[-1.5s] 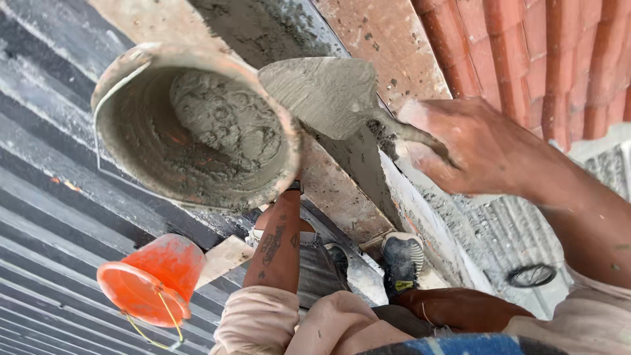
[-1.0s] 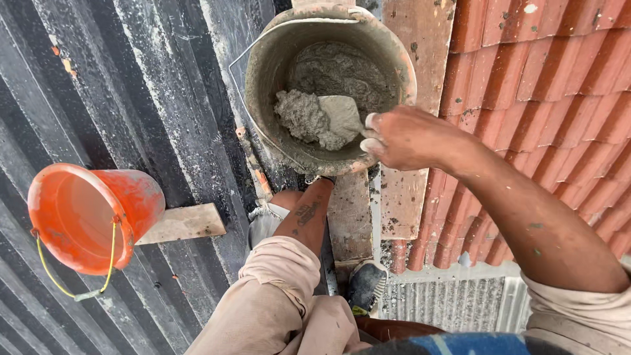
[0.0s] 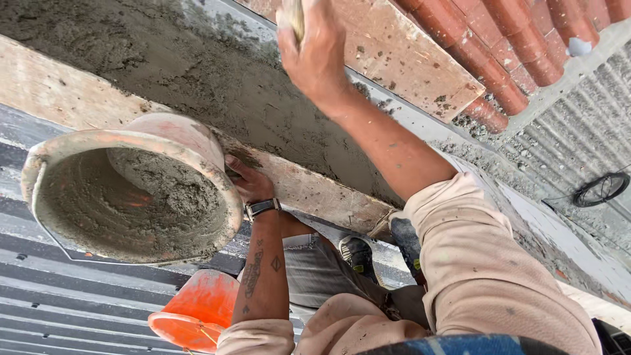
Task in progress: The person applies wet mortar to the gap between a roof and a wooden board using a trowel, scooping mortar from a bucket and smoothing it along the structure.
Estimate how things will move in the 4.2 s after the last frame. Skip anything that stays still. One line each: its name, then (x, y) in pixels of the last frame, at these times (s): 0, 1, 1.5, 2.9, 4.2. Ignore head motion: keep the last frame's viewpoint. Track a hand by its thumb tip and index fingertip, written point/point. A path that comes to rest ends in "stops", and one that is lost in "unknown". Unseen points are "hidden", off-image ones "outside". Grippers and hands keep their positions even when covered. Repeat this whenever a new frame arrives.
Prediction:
trowel with wooden handle: (293, 12) (268, 144) (207, 103) (256, 129) (139, 161)
left hand: (229, 159)/(220, 168) (242, 170)/(224, 165) (222, 171)/(210, 187) (224, 169)/(205, 171) (257, 132)/(239, 129)
right hand: (281, 44)/(285, 30) (292, 140)/(294, 133) (217, 97)/(230, 108) (286, 155)/(293, 136) (184, 186)/(193, 167)

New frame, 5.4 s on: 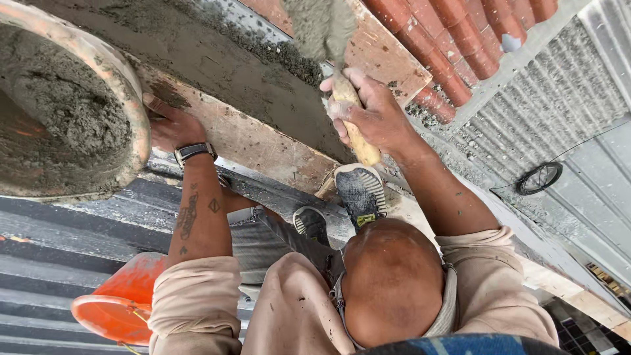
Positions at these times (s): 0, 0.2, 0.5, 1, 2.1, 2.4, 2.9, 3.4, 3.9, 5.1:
trowel with wooden handle: (331, 59) (330, 54) (307, 106) (238, 130) (259, 127) (247, 125) (250, 131) (51, 96) (66, 100) (204, 130)
left hand: (155, 100)/(135, 110) (156, 97)/(139, 113) (194, 110)/(177, 107) (204, 113)/(192, 110) (200, 97)/(191, 91) (182, 115)/(176, 110) (211, 180)/(175, 169) (149, 187)/(106, 213) (150, 190)/(106, 207) (164, 166)/(104, 186)
right hand: (330, 111)/(322, 91) (314, 111)/(322, 89) (308, 139)/(316, 126) (251, 151)/(256, 154) (277, 151)/(278, 137) (261, 152)/(273, 139) (273, 168)/(255, 152) (110, 114)/(112, 106) (112, 107)/(133, 105) (258, 160)/(240, 156)

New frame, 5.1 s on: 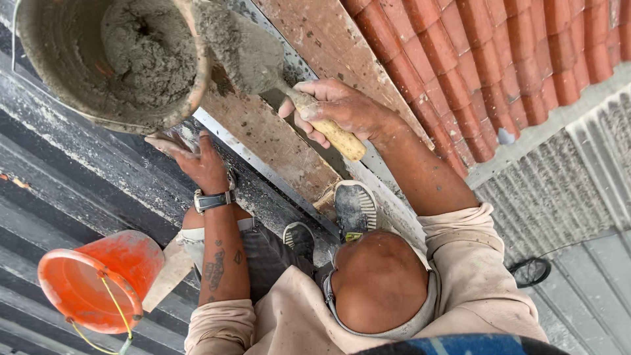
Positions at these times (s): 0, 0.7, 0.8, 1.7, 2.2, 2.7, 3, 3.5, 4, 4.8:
trowel with wooden handle: (271, 77) (304, 89) (291, 68) (355, 148) (397, 76) (290, 86) (187, 69) (206, 87) (246, 84) (335, 106)
left hand: (206, 131)/(153, 133) (311, 144)/(259, 103) (311, 144)/(258, 106) (305, 145)/(250, 113) (312, 149)/(259, 110) (307, 156)/(260, 126) (311, 153)/(272, 119) (307, 146)/(277, 120) (306, 147)/(271, 114) (310, 134)/(254, 91)
right hand: (303, 109)/(286, 109) (313, 117)/(316, 107) (300, 97)/(305, 88) (371, 161)/(371, 163) (368, 103)/(374, 92) (327, 123)/(326, 98) (215, 75)/(224, 70) (239, 106)/(243, 95) (279, 112)/(268, 106) (342, 127)/(345, 119)

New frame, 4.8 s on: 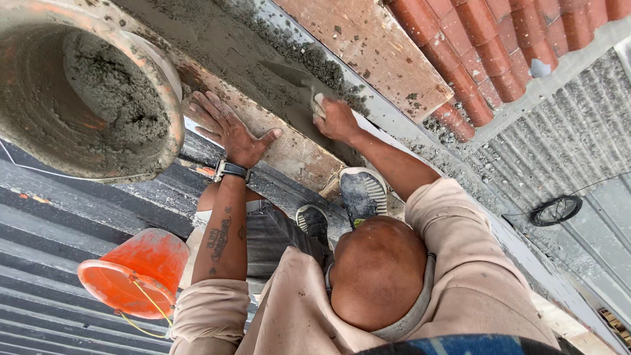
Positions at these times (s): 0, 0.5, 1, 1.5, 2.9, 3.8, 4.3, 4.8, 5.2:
trowel with wooden handle: (308, 87) (319, 97) (318, 87) (315, 82) (324, 73) (299, 122) (300, 85) (276, 105) (246, 106)
left hand: (280, 133)/(209, 97) (280, 136)/(206, 102) (283, 138)/(215, 104) (284, 139)/(217, 105) (282, 137)/(216, 107) (292, 141)/(224, 111) (289, 138)/(221, 109) (290, 145)/(220, 111) (281, 151)/(212, 120)
right hand: (320, 110)/(322, 100) (337, 104)/(333, 104) (341, 104)/(343, 88) (345, 99)/(337, 86) (342, 87)/(342, 78) (319, 122)/(319, 127) (315, 83)/(315, 96) (295, 113)/(296, 118) (277, 120)/(281, 107)

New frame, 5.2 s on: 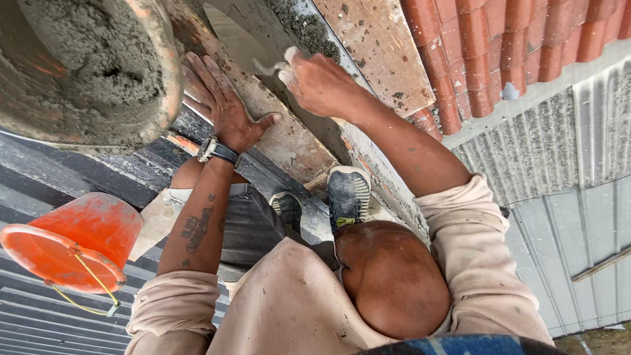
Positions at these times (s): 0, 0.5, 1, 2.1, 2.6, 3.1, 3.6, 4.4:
trowel with wooden handle: (260, 61) (323, 98) (266, 58) (111, 28) (163, 56) (145, 115) outside (293, 27)
cement-coated mortar bucket: (79, 59) (79, 59) (79, 59) outside (23, 96) (37, 56) outside (43, 53)
left hand: (285, 121)/(213, 67) (285, 118)/(209, 66) (282, 114)/(223, 58) (69, 46)/(51, 30) (57, 111)/(13, 55) (8, 92)/(14, 70) outside (6, 107)/(8, 85)
right hand: (293, 86)/(299, 72) (336, 106)/(336, 111) (281, 58)/(282, 76) (142, 30)/(157, 10) (180, 91)/(198, 80) (192, 142)/(187, 142) (363, 41)/(361, 27) (315, 62)/(320, 37)

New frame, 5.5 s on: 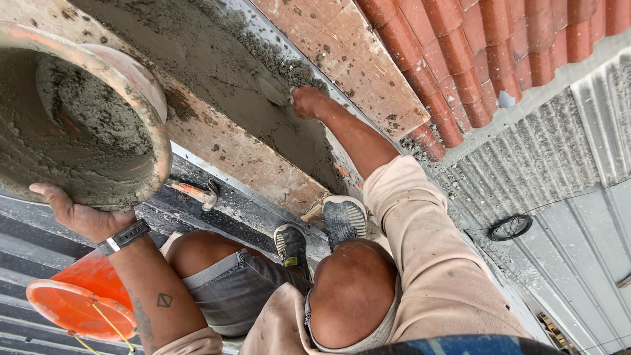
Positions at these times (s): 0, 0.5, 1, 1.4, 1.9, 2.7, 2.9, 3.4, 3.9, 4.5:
trowel with wooden handle: (281, 95) (255, 80) (290, 80) (262, 55) (333, 54) (204, 124) (182, 112) (226, 146) (344, 102) (326, 44)
cement-coated mortar bucket: (77, 116) (79, 120) (70, 101) (97, 95) (92, 85) (145, 91) (143, 79) (41, 54) outside (37, 100)
left hand: (37, 188)/(41, 151) (44, 182)/(41, 153) (49, 180)/(53, 145) (57, 168)/(61, 131) (77, 157)/(45, 134) (124, 156)/(62, 122) (100, 154)/(47, 117) (31, 139)/(1, 121) outside (136, 53)/(112, 55)
right hand: (302, 105)/(301, 104) (277, 94)/(276, 97) (304, 85)/(301, 87) (294, 66)/(284, 59) (351, 124)/(346, 99) (227, 143)/(231, 131) (203, 146)/(209, 126) (264, 184)/(248, 181) (350, 121)/(338, 124) (335, 72)/(322, 61)

